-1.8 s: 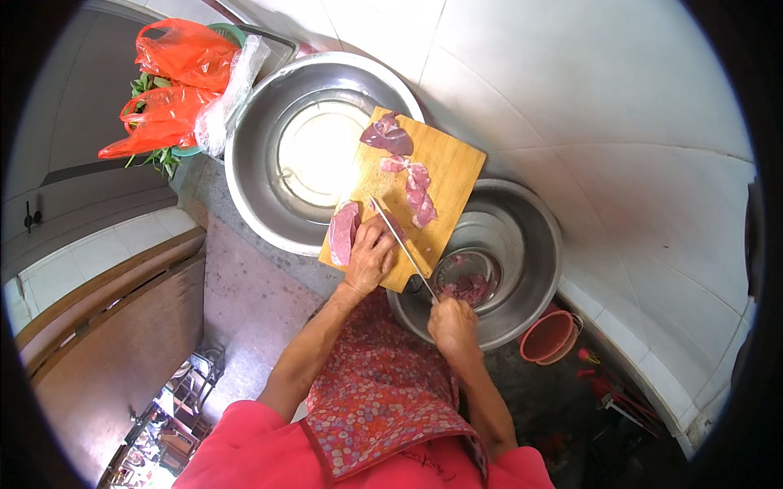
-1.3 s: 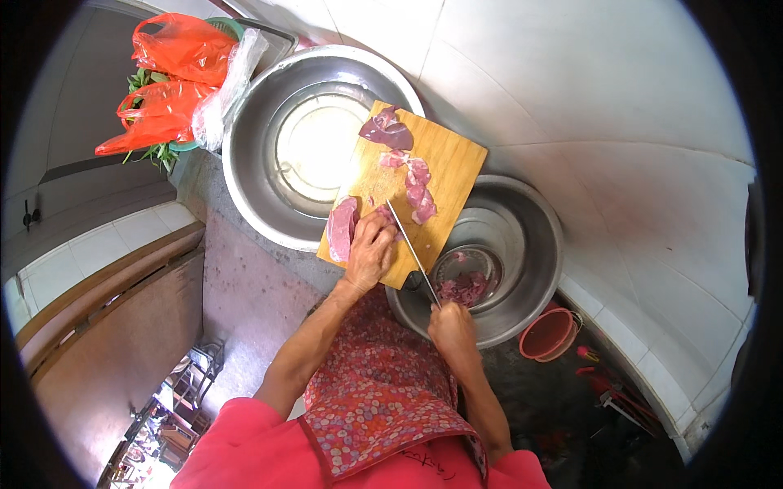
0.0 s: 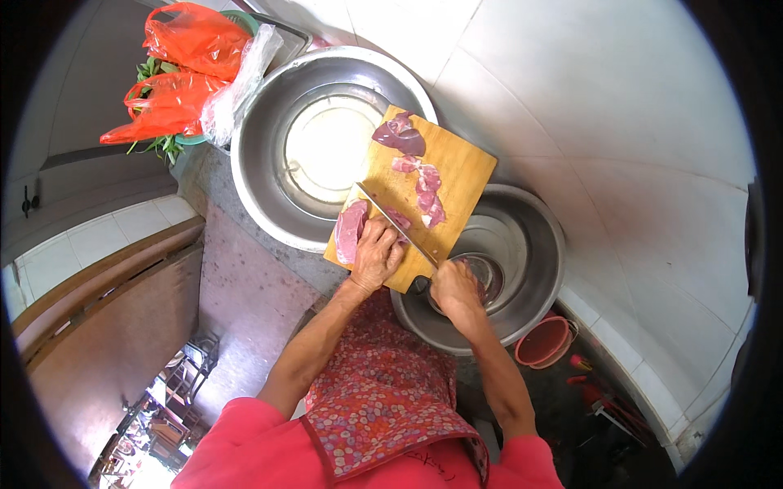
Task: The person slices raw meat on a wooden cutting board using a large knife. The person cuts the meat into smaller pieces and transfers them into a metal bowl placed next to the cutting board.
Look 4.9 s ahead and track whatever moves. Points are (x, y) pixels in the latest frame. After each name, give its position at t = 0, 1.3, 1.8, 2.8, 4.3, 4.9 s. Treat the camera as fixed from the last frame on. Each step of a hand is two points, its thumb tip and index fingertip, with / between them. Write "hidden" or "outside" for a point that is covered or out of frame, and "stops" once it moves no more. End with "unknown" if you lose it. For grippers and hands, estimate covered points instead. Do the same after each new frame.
large steel cleaver: (396, 225) (398, 230) (428, 233) (399, 225) (397, 219) (426, 227)
left hand: (395, 241)/(399, 228) (398, 251)/(399, 244) (398, 235)/(402, 222) (392, 236)/(398, 220) (392, 232)/(393, 219) (392, 240)/(395, 228)
right hand: (441, 281)/(444, 280) (448, 277)/(450, 278) (459, 298)/(464, 301) (430, 293)/(434, 294) (440, 283)/(443, 278) (445, 292)/(447, 289)

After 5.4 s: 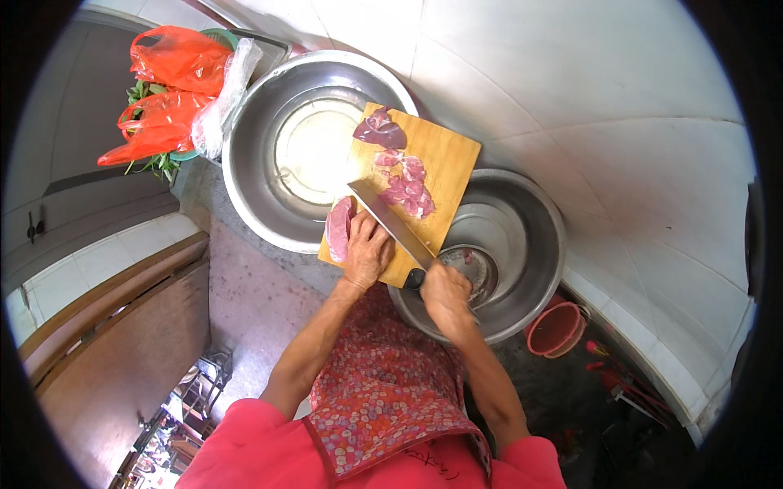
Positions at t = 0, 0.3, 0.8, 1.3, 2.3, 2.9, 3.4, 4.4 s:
large steel cleaver: (390, 224) (407, 205) (391, 232) (391, 221) (388, 225) (409, 235) (393, 225) (417, 203)
right hand: (428, 278)/(431, 278) (433, 267)/(436, 273) (424, 300)/(428, 299) (419, 290)/(421, 290) (435, 284)/(436, 280) (447, 282)/(452, 283) (447, 280)/(450, 280) (450, 259)/(457, 261)

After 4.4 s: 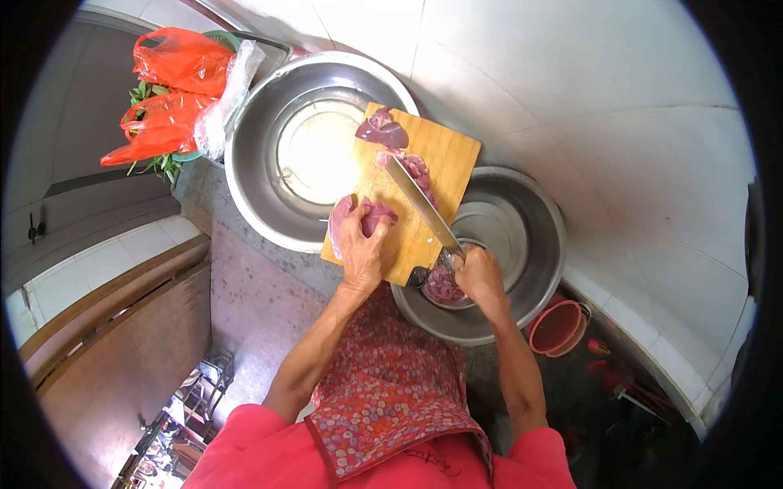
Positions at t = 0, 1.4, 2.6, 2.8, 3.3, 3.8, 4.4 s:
large steel cleaver: (420, 202) (409, 210) (404, 233) (395, 219) (415, 250) (413, 202) (386, 214)
right hand: (453, 257)/(460, 259) (454, 263)/(458, 263) (449, 283)/(453, 284) (434, 274)/(437, 274) (443, 308)/(449, 298) (448, 265)/(450, 265) (431, 267)/(431, 270)

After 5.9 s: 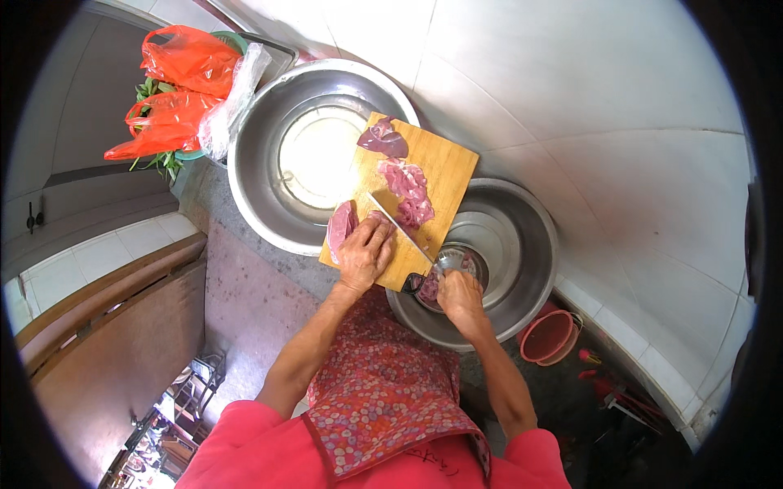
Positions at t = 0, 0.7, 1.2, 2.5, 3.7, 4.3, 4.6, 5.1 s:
large steel cleaver: (403, 231) (386, 231) (393, 239) (443, 195) (475, 277) (482, 287) (484, 290) (424, 246)
pile of raw meat slices: (407, 192) (407, 192) (407, 192) (405, 189) (491, 263) stops
left hand: (387, 238)/(387, 225) (383, 240)/(382, 224) (383, 238)/(380, 227) (405, 214)/(379, 164) (453, 269)/(454, 224) (452, 271)/(454, 249) (454, 269)/(459, 258) (377, 243)/(374, 217)
right hand: (442, 281)/(447, 280) (431, 290)/(433, 287) (431, 290)/(434, 286) (450, 257)/(452, 264) (463, 323)/(465, 331) (487, 333)/(486, 339) (484, 334)/(484, 339) (443, 300)/(447, 308)

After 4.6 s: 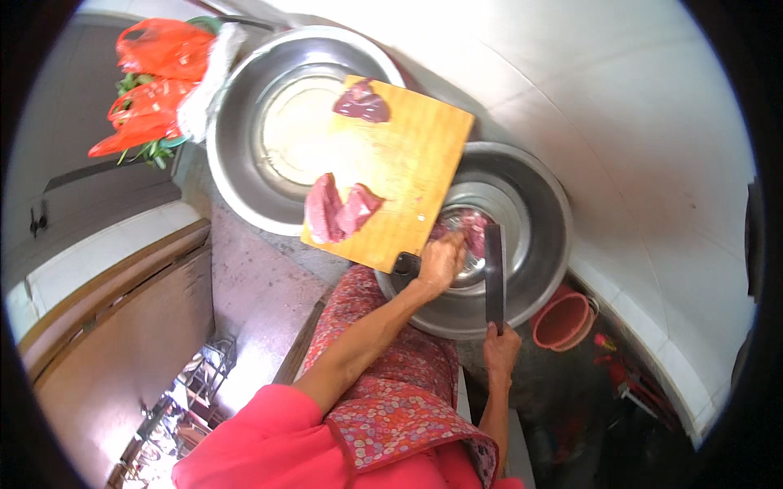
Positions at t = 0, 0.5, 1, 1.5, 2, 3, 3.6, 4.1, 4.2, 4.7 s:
large steel cleaver: (493, 273) (420, 222) (438, 222) (400, 226) (386, 219) (406, 212) (380, 206) (388, 218) (393, 226) (416, 206)
chunk of raw pink meat: (357, 209) (365, 201) (371, 191) (369, 194) (366, 196) (369, 199) (366, 197) (367, 197) (367, 201) (365, 194)
left hand: (458, 249)/(463, 236) (367, 220)/(360, 191) (368, 198)/(364, 190) (376, 209)/(374, 186) (379, 208)/(374, 183) (372, 206)/(371, 182) stops
right hand: (493, 323)/(492, 329) (443, 285)/(448, 294) (460, 277)/(465, 286) (437, 299)/(447, 279) (435, 289)/(443, 277) (453, 267)/(457, 263) (420, 280)/(427, 275) (423, 288)/(428, 284) (424, 291)/(429, 285) (452, 269)/(455, 271)

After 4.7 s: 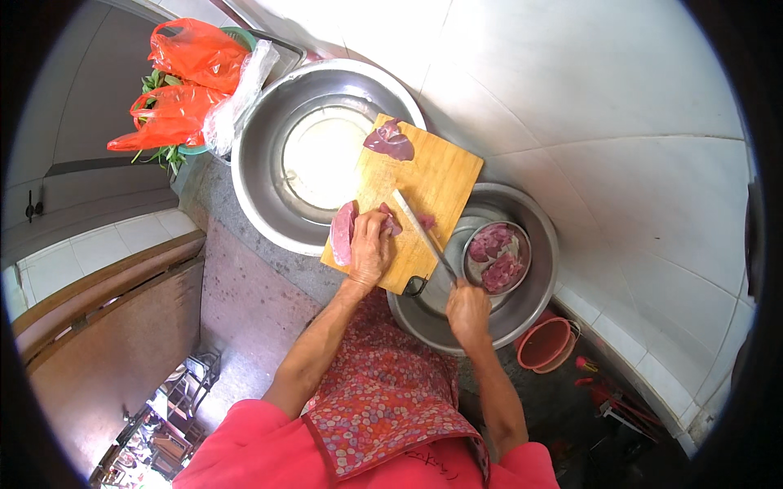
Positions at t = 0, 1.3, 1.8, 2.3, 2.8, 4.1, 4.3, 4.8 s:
large steel cleaver: (423, 235) (393, 231) (404, 254) (393, 237) (395, 239) (404, 257) (389, 236) (396, 250)
chunk of raw pink meat: (384, 222) (381, 225) (385, 230) (381, 229) (382, 228) (381, 233) (379, 231) (380, 239)
right hand: (453, 291)/(456, 292) (439, 285)/(441, 277) (437, 312)/(440, 311) (426, 299)/(429, 298) (430, 304)/(431, 301) (441, 318)/(443, 314) (429, 302)/(432, 294) (426, 306)/(430, 301)

